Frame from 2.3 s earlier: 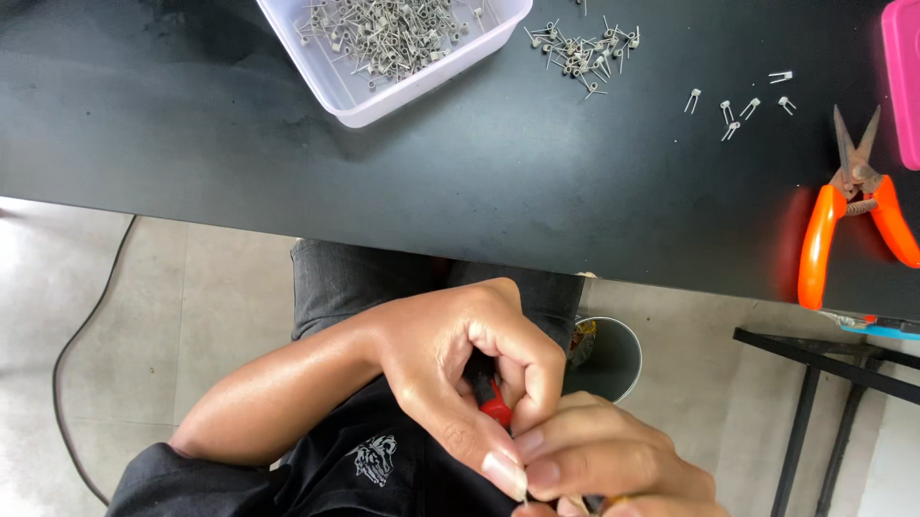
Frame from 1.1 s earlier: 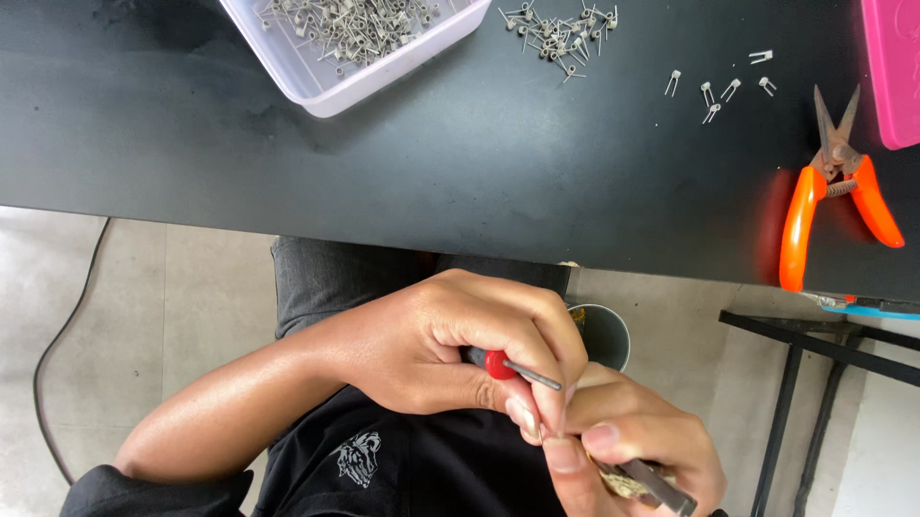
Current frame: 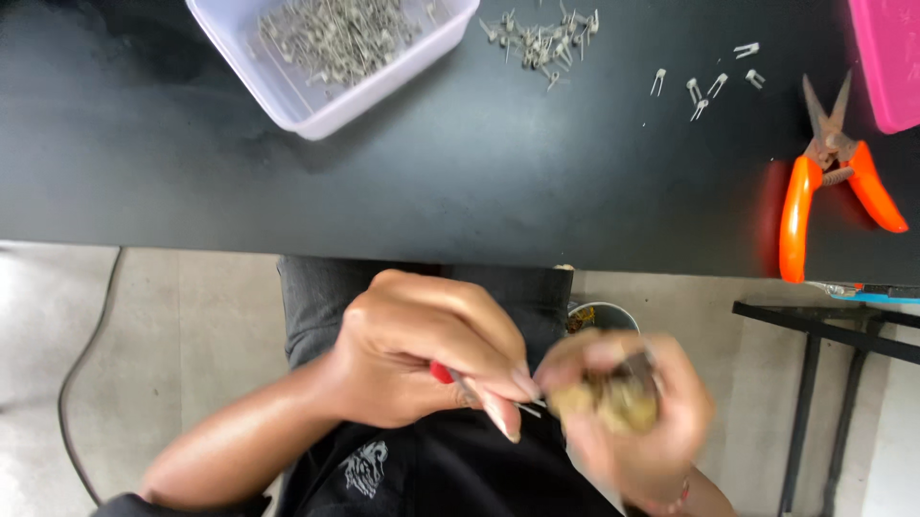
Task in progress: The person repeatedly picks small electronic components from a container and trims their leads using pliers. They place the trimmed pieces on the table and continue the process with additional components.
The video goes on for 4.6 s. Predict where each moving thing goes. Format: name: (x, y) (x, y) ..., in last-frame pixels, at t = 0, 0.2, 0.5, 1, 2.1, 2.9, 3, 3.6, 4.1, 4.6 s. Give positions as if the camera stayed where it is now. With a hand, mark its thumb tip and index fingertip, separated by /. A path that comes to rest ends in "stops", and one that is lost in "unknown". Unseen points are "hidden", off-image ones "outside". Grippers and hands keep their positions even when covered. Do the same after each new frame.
orange-handled snips: (831, 161) (831, 161) (831, 161) (772, 221) (654, 279) (817, 160) (823, 155) (826, 163) stops
red and black screwdriver: (443, 372) (430, 357) (456, 319) (564, 208) (593, 221) (510, 210) (507, 213) (450, 337) hidden hidden
pliers with yellow wrapped handles: (618, 395) (573, 363) (536, 337) stops
small wire coil with two leads: (526, 404) (526, 354) (538, 314) (629, 212) (672, 230) (526, 209) (523, 214) (679, 55) stops
left hand: (504, 399)/(528, 389) (508, 356)/(511, 347) (541, 323)/(535, 310) (644, 197)/(637, 207) (673, 198)/(661, 237) (477, 211)/(499, 217) (485, 205)/(501, 218) (475, 349)/(484, 344) (439, 325)/(439, 321) (447, 294)/(441, 289)
right hand: (553, 380)/(595, 365) (500, 344)/(514, 329) (766, 272)/(742, 278) (794, 290)/(849, 208) (655, 344)/(692, 279) (797, 174)/(872, 107) (766, 182)/(789, 137) (553, 256)/(535, 233) (545, 242)/(525, 225) (660, 113)/(656, 84)

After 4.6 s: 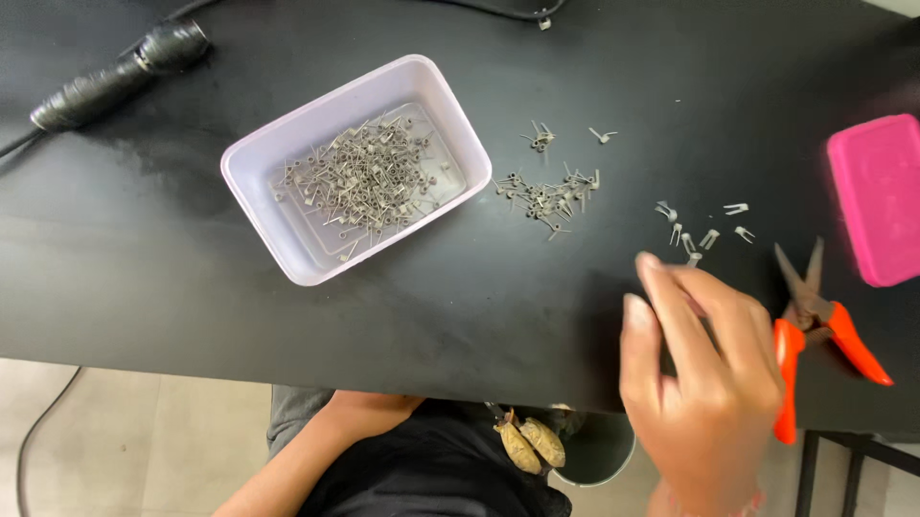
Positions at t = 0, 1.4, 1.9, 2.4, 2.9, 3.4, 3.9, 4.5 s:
red and black screwdriver: hidden (423, 385) (426, 383) (426, 382) (426, 393) (453, 497) outside (473, 495)
small wire coil with two leads: hidden (582, 296) (575, 299) (565, 334) (545, 330) (538, 482) (544, 506) (523, 492)
small wire coil with two leads: hidden (578, 306) (578, 307) (552, 334) (558, 334) stops
left hand: (437, 389)/(431, 381) (436, 391)/(434, 381) (437, 390)/(434, 381) (437, 391)/(434, 377) (437, 404)/(435, 392) (496, 515)/(498, 504) outside (509, 502)/(510, 472)
right hand: (650, 290)/(646, 262) (647, 281)/(602, 233) (638, 335)/(587, 299) (623, 377)/(566, 361) (554, 334)/(558, 335) (544, 496)/(548, 483) outside/(543, 505) (559, 499)/(542, 433)

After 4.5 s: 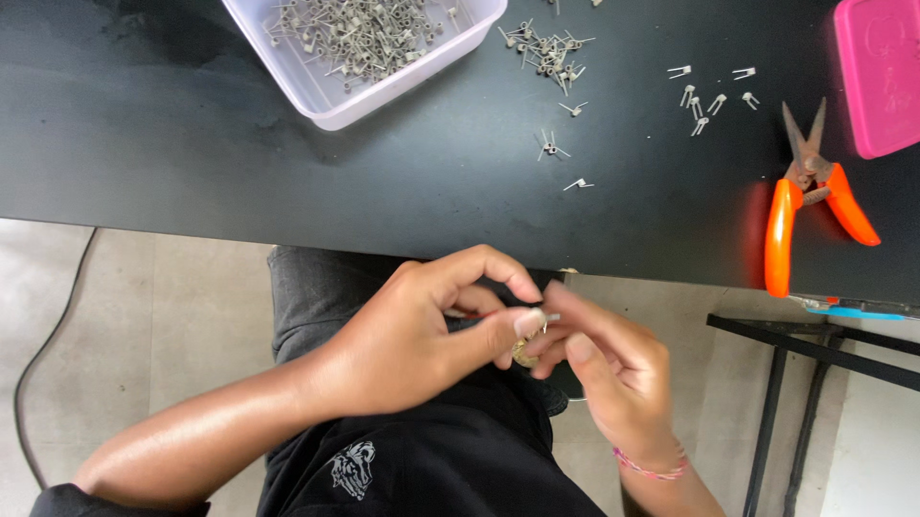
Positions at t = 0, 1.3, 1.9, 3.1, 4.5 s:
red and black screwdriver: (496, 322) (494, 264) (496, 263) (491, 278) (453, 271)
pliers with yellow wrapped handles: (525, 353) (559, 328) (550, 339) (552, 339) (566, 346)
small wire coil with two leads: (542, 322) (518, 262) (510, 266) (521, 273) (523, 268)
left hand: (532, 321)/(531, 301) (501, 263)/(507, 266) (489, 272)/(504, 238) (487, 271)/(521, 267) (502, 253)/(512, 245)
right hand: (571, 343)/(552, 294) (569, 351)/(589, 343) (553, 363)/(577, 349) (557, 363)/(586, 350) (560, 365)/(600, 366)

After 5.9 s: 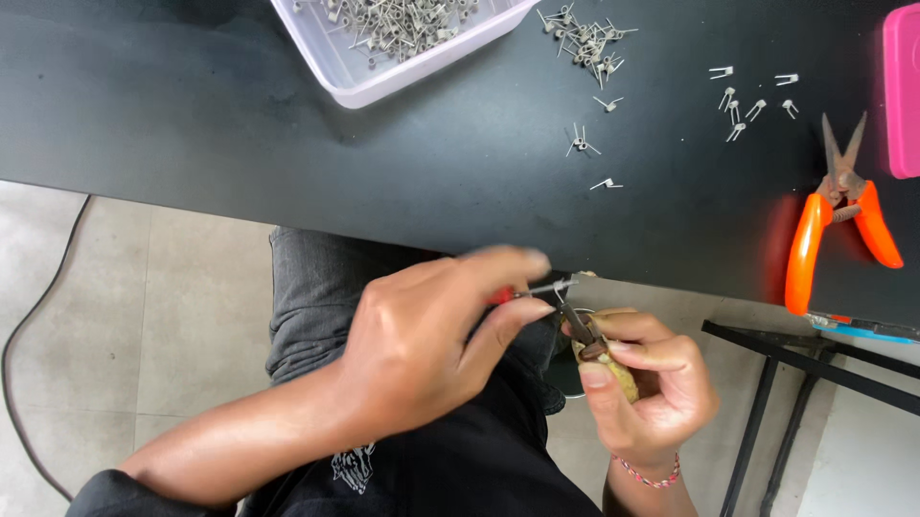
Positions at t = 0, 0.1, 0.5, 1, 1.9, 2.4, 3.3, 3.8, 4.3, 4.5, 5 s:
red and black screwdriver: (502, 296) (539, 291) (525, 290) (502, 295) (535, 289) (502, 289) (495, 317) (571, 416) (555, 395) (550, 392) (510, 344)
pliers with yellow wrapped handles: (595, 352) (595, 353) (590, 346) (590, 352) (588, 355) (597, 373) (612, 376) (597, 421) (577, 406) (584, 401) (604, 399)
small wire coil with two leads: (559, 287) (562, 287) (550, 280) (561, 285) (555, 287) (566, 295) (569, 326) (574, 405) (530, 380) (531, 379) (541, 382)
left hand: (539, 306)/(532, 266) (555, 301)/(550, 274) (521, 270)/(559, 290) (543, 301)/(557, 261) (519, 278)/(553, 291) (553, 290)/(547, 291) (556, 339)/(551, 321) (558, 397)/(553, 395) (540, 350)/(541, 376) (538, 361)/(540, 374) (537, 365)/(545, 369)
right hand: (590, 371)/(621, 360) (591, 374)/(623, 363) (584, 360)/(612, 352) (583, 372)/(617, 365) (583, 371)/(615, 367) (596, 389)/(627, 381) (625, 393)/(637, 377) (593, 443)/(602, 408) (578, 423)/(580, 370) (568, 437)/(614, 409) (605, 419)/(629, 396)

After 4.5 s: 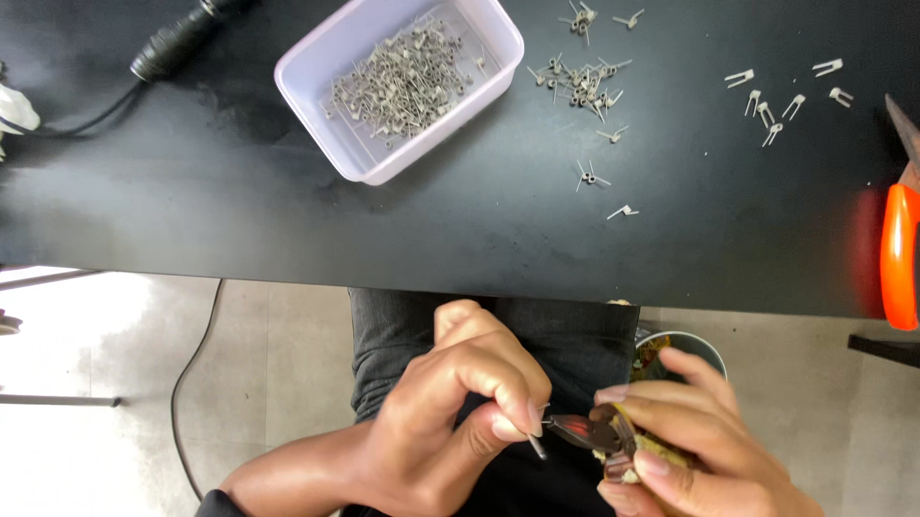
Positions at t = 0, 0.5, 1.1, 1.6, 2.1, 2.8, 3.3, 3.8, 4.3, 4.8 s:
red and black screwdriver: (530, 438) (509, 391) (477, 390) (490, 347) (496, 348) (507, 354) (462, 411) (505, 439) (489, 425) (503, 431)
pliers with yellow wrapped handles: (618, 442) (629, 441) (628, 438) (610, 428) (605, 427) (617, 421) (673, 436) outside outside outside
small wire coil with two leads: (542, 422) (552, 425) (573, 424) (576, 356) (580, 359) (600, 355) (505, 482) outside (564, 486) (550, 511)
left hand: (513, 410)/(527, 420) (531, 410)/(544, 413) (539, 423)/(529, 429) (542, 354)/(539, 368) (551, 351)/(553, 362) (558, 357)/(559, 366) (509, 468)/(551, 409) (537, 513)/(539, 471) (539, 487)/(562, 469) (531, 481)/(564, 484)
right hand: (611, 481)/(642, 452) (635, 463)/(651, 439) (646, 454)/(659, 443) (621, 451)/(653, 436) (613, 454)/(651, 434) (624, 445)/(664, 429) (734, 453)/(711, 407) outside (602, 498)/outside outside/(623, 507)

